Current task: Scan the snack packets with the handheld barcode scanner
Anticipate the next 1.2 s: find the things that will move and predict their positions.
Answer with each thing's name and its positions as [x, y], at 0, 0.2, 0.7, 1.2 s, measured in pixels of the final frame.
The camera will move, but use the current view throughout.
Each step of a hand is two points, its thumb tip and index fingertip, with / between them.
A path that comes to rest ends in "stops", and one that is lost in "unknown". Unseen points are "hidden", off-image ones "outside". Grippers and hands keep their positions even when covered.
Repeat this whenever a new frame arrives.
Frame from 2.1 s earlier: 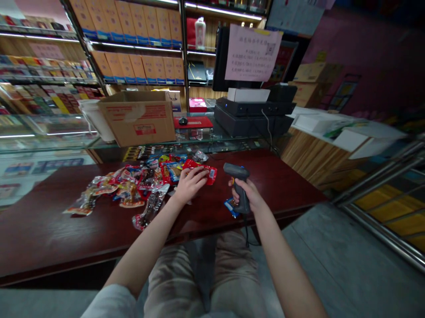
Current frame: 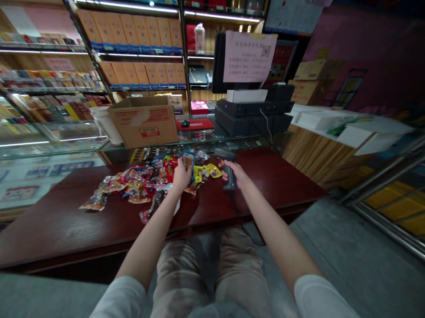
gray handheld barcode scanner: [228, 168] [199, 169] [193, 173] [211, 172]
blue-edged snack packet with brown contents: [188, 162] [176, 164] [173, 166] [179, 175]
left hand: [190, 167]/[185, 159] [180, 170]/[175, 163] [179, 173]/[175, 169] [178, 205]/[183, 200]
right hand: [224, 161]/[223, 163] [192, 164]/[193, 165] [185, 169]/[188, 170] [206, 164]/[207, 167]

